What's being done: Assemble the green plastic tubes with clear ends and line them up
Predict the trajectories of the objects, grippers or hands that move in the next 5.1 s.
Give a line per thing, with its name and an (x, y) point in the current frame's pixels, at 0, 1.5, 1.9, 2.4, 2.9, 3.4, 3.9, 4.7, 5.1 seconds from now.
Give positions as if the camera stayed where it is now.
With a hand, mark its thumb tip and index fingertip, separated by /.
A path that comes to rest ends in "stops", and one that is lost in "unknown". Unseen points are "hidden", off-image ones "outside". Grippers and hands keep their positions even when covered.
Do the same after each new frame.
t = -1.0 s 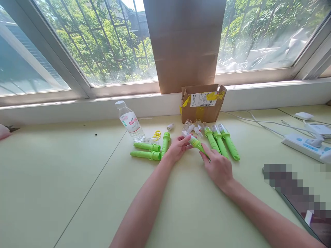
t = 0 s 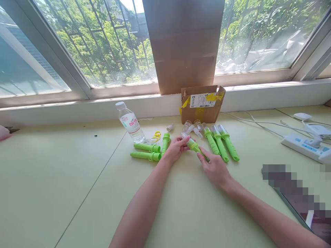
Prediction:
green plastic tube with clear cap: (195, 147) (195, 147) (196, 149) (202, 143) (205, 141) (205, 140) (203, 141) stops
right hand: (198, 154)/(196, 148) (197, 151)/(199, 160) (198, 151)/(195, 159) (203, 157)/(204, 144) (207, 151)/(208, 140) (204, 147)/(208, 138) (202, 146)/(205, 136) (203, 153)/(198, 143) (197, 152)/(195, 151)

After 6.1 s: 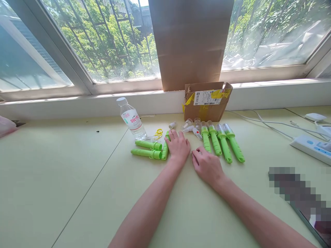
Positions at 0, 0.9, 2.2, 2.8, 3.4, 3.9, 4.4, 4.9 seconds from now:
green plastic tube: (166, 145) (187, 135) (194, 148) stops
left hand: (185, 139)/(181, 133) (194, 131)/(193, 127) (183, 139)/(178, 132) (183, 139)/(178, 134) (180, 139)/(178, 135) (184, 137)/(188, 135) (185, 139)/(186, 137) (188, 140)/(187, 142)
right hand: (195, 156)/(195, 159) (191, 157)/(192, 152) (194, 156)/(198, 161) stops

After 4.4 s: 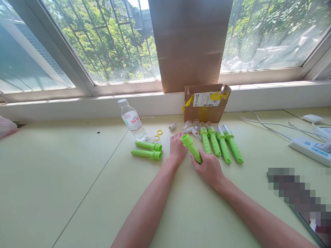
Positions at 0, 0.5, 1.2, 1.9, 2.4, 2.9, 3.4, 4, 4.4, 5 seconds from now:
left hand: (185, 140)/(186, 138) (188, 141)/(187, 143) (184, 133)/(182, 134) (184, 132)/(184, 135) (185, 133)/(185, 136) (190, 137)/(190, 135) stops
right hand: (194, 157)/(199, 162) (194, 156)/(198, 161) (194, 156)/(195, 155) (196, 155)/(194, 145) (196, 154)/(194, 144) (197, 153)/(195, 142) stops

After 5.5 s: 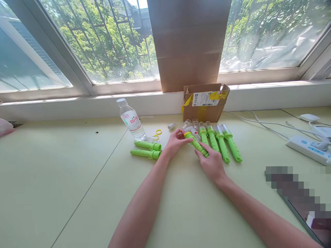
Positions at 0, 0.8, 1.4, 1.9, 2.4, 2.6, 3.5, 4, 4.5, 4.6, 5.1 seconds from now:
left hand: (193, 140)/(185, 136) (196, 142)/(186, 136) (197, 142)/(186, 136) (195, 142)/(185, 137) (196, 141)/(186, 139) (196, 141)/(187, 138) stops

